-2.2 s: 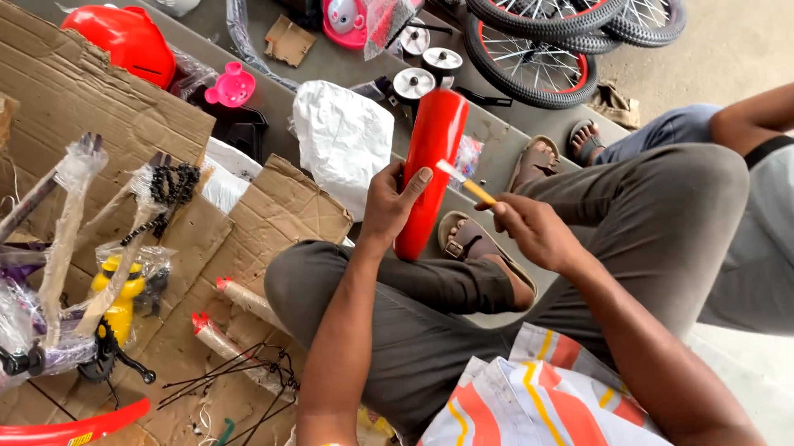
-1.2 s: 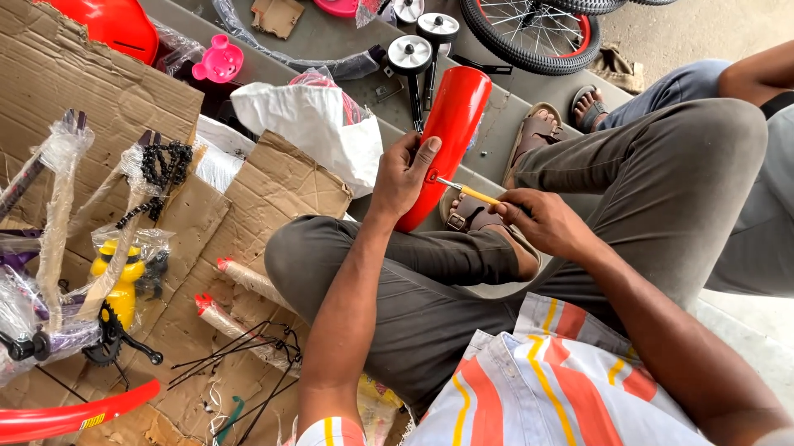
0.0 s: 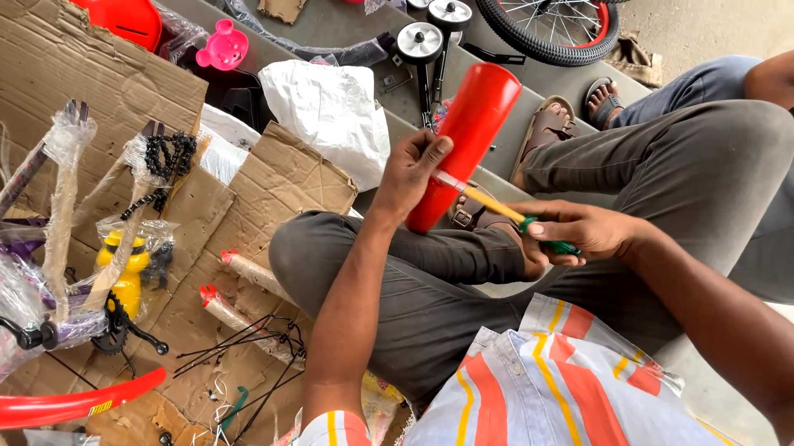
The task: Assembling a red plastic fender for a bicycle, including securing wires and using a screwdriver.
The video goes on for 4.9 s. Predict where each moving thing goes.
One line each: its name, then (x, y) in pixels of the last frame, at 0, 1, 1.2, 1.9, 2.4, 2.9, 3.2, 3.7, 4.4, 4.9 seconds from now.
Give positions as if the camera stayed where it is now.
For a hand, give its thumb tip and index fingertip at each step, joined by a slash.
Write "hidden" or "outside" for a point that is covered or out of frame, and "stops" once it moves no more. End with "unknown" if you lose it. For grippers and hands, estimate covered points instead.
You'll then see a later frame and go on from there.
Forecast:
red plastic fender: (463, 145) (455, 140) (457, 139) (453, 146) (427, 140) (410, 120) (419, 132) (439, 99) (628, 179) (473, 323)
yellow and green screwdriver: (506, 212) (502, 207) (504, 204) (496, 205) (475, 194) (482, 167) (520, 153) (425, 164) (676, 144) (472, 304)
left hand: (442, 140)/(439, 159) (447, 151)/(441, 152) (447, 147)/(439, 152) (444, 153)/(437, 156) (424, 143)/(410, 150) (395, 109)/(392, 113) (394, 113)/(401, 99) (401, 121)/(428, 114) (588, 236)/(584, 204) (461, 332)/(474, 319)
right hand: (532, 229)/(497, 213) (528, 223)/(498, 207) (523, 226)/(497, 198) (516, 225)/(488, 194) (501, 224)/(479, 189) (506, 195)/(486, 193) (531, 194)/(523, 175) (465, 165)/(457, 127) (651, 220)/(661, 174) (503, 319)/(509, 305)

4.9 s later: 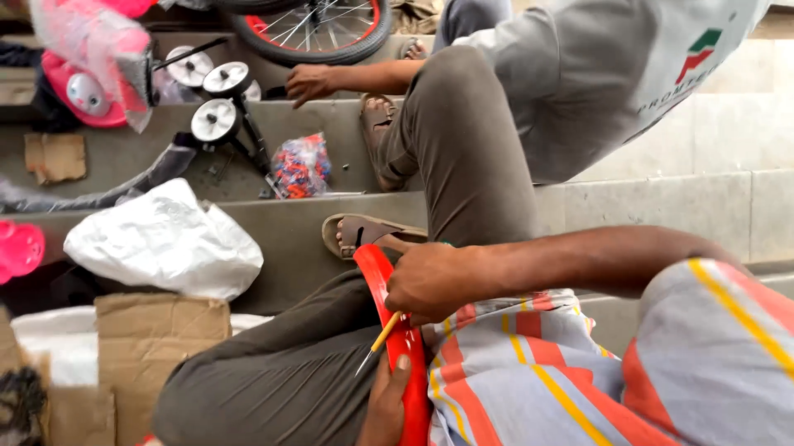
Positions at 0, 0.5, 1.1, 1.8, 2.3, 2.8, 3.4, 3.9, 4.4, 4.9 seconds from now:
red plastic fender: (404, 341) (418, 340) (414, 334) (401, 322) (398, 321) (405, 307) (399, 310) (408, 327) (361, 331) (286, 349)
yellow and green screwdriver: (387, 330) (404, 343) (401, 336) (393, 331) (393, 337) (410, 330) (407, 338) (399, 323) (354, 320) (318, 203)
left hand: (400, 354)/(414, 329) (415, 355)/(427, 341) (412, 343)/(418, 331) (402, 343)/(421, 324) (396, 341)/(410, 323) (449, 375)/(455, 336) (438, 349)/(428, 306) (437, 326)/(436, 314) (382, 318)/(374, 302) (271, 332)/(243, 339)
right hand: (419, 324)/(418, 308) (433, 328)/(430, 316) (430, 321)/(431, 312) (436, 324)/(436, 312) (431, 329)/(433, 319) (437, 331)/(442, 313) (436, 332)/(447, 320) (432, 313)/(439, 303) (386, 311)/(382, 293) (331, 231)/(330, 222)

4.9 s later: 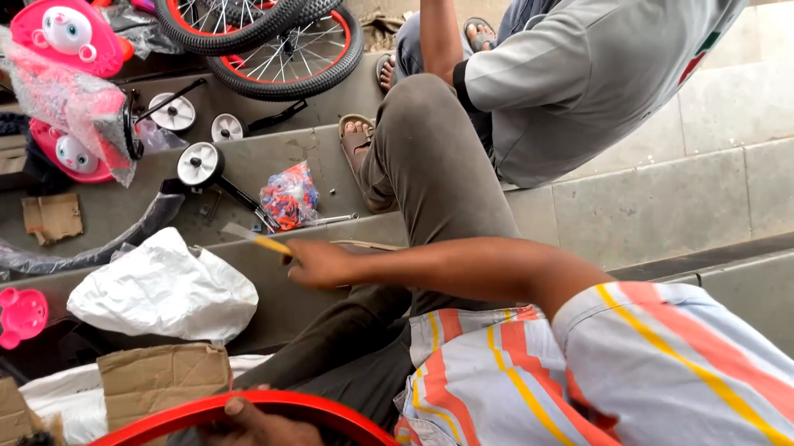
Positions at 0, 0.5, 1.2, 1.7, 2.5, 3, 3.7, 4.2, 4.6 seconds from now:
red plastic fender: (254, 403) (293, 396) (318, 376) (321, 367) (361, 361) (433, 358) stops
yellow and green screwdriver: (275, 247) (314, 271) (283, 347) stops
small metal screw with nut: (333, 191) (333, 191) (333, 191) hidden hidden (343, 293) (337, 304) (340, 305) (344, 308)
left hand: (230, 393)/(209, 399) (209, 398)/(190, 390) (213, 338)/(216, 343) (220, 313)/(217, 320) (285, 336)/(295, 314) (332, 334)/(335, 321) (311, 338)/(321, 326) (309, 342)/(330, 336) (308, 344)/(330, 338)
right hand: (291, 273)/(290, 263) (323, 276)/(322, 270) (347, 187)/(348, 181) (314, 169)/(319, 165) (184, 263)/(188, 268) (324, 322)/(305, 311) (317, 350)/(293, 342) (315, 346)/(298, 352) (321, 350)/(307, 347)

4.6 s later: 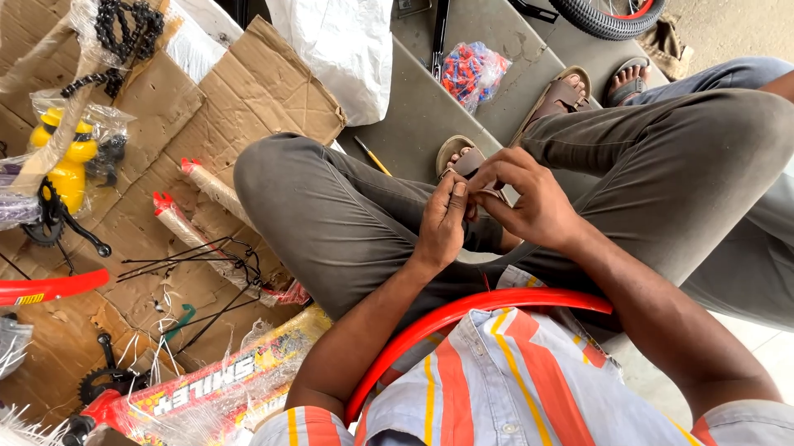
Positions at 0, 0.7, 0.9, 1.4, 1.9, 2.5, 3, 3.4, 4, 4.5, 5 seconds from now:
small metal screw with nut: (469, 193) hidden hidden hidden hidden hidden hidden hidden (429, 196) hidden hidden
left hand: (462, 183)/(473, 199) (451, 183)/(457, 204) (446, 181)/(450, 208) (454, 191)/(466, 192) (446, 184)/(459, 202) (449, 181)/(468, 187) (456, 188)/(477, 189) (449, 188)/(462, 208) (454, 184)/(455, 213) (458, 209)/(472, 199) (376, 210)/(366, 203)
right hand: (479, 200)/(476, 185) (477, 200)/(480, 187) (479, 203)/(480, 191) (478, 204)/(477, 191) (479, 212)/(475, 195) (477, 217)/(469, 199) (481, 210)/(478, 196) (481, 217)/(476, 201) (483, 206)/(480, 189) (465, 208)/(465, 194) (492, 166)/(498, 168)

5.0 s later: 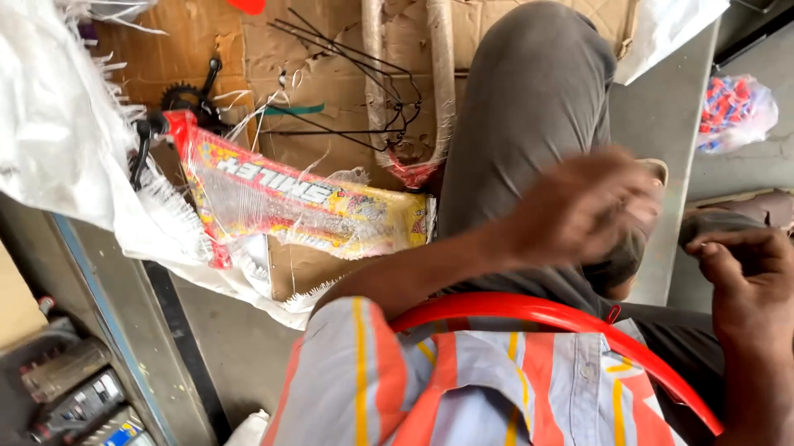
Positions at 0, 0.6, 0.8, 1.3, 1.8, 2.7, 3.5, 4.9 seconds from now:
red plastic fender: (564, 317) (564, 317) (564, 317) (535, 285) (547, 205) (575, 263) (586, 267) (594, 268)
black wire fender stay: hidden (342, 150) (331, 155) (321, 164) (321, 156) (531, 112) (528, 128) (505, 114)
left hand: (643, 203)/(635, 190) (383, 156)/(370, 151) (374, 158)/(366, 151) (324, 169)/(328, 174) (338, 174)/(338, 181) (505, 148)/(531, 120) (500, 161)/(528, 128) (511, 152)/(519, 128)
right hand: (715, 246)/(720, 252) (642, 271)/(633, 278) (654, 267)/(640, 272) (621, 267)/(616, 266) (641, 279)/(647, 267) (640, 302)/(657, 305) (662, 299)/(639, 298) (670, 300)/(637, 298)

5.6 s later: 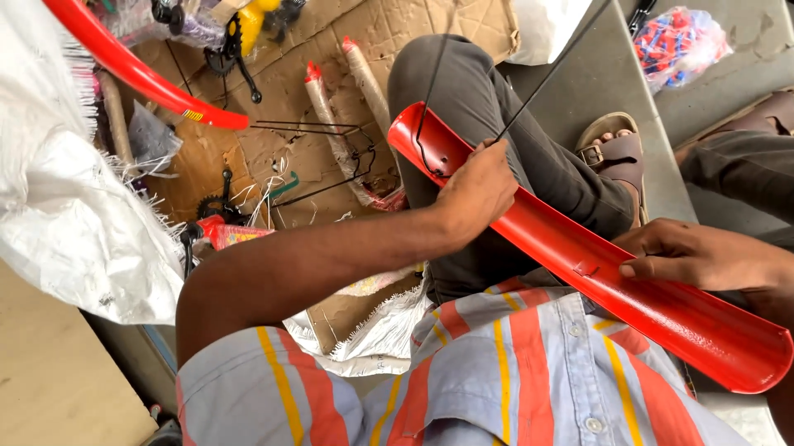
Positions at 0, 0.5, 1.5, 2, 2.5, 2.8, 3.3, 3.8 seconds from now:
red plastic fender: (571, 254) (564, 261) (554, 294) (449, 49) (508, 158) (540, 178) (505, 166) (523, 186)
black wire fender stay: (449, 173) (448, 163) (510, 194) (641, 178) (612, 221) (627, 255) (611, 241) (606, 262)
left hand: (479, 187)/(464, 189) (470, 236)/(461, 192) (485, 260)/(491, 243) (444, 103)/(501, 131) (505, 220)/(548, 194) (539, 255)/(543, 215) (534, 272)/(528, 233) (557, 306)/(525, 214)
right hand: (615, 266)/(618, 259) (584, 232)/(591, 239) (553, 94)/(542, 128) (780, 79)/(745, 118) (599, 221)/(570, 240) (592, 255)/(578, 274) (576, 250)/(568, 265) (568, 257)/(553, 273)

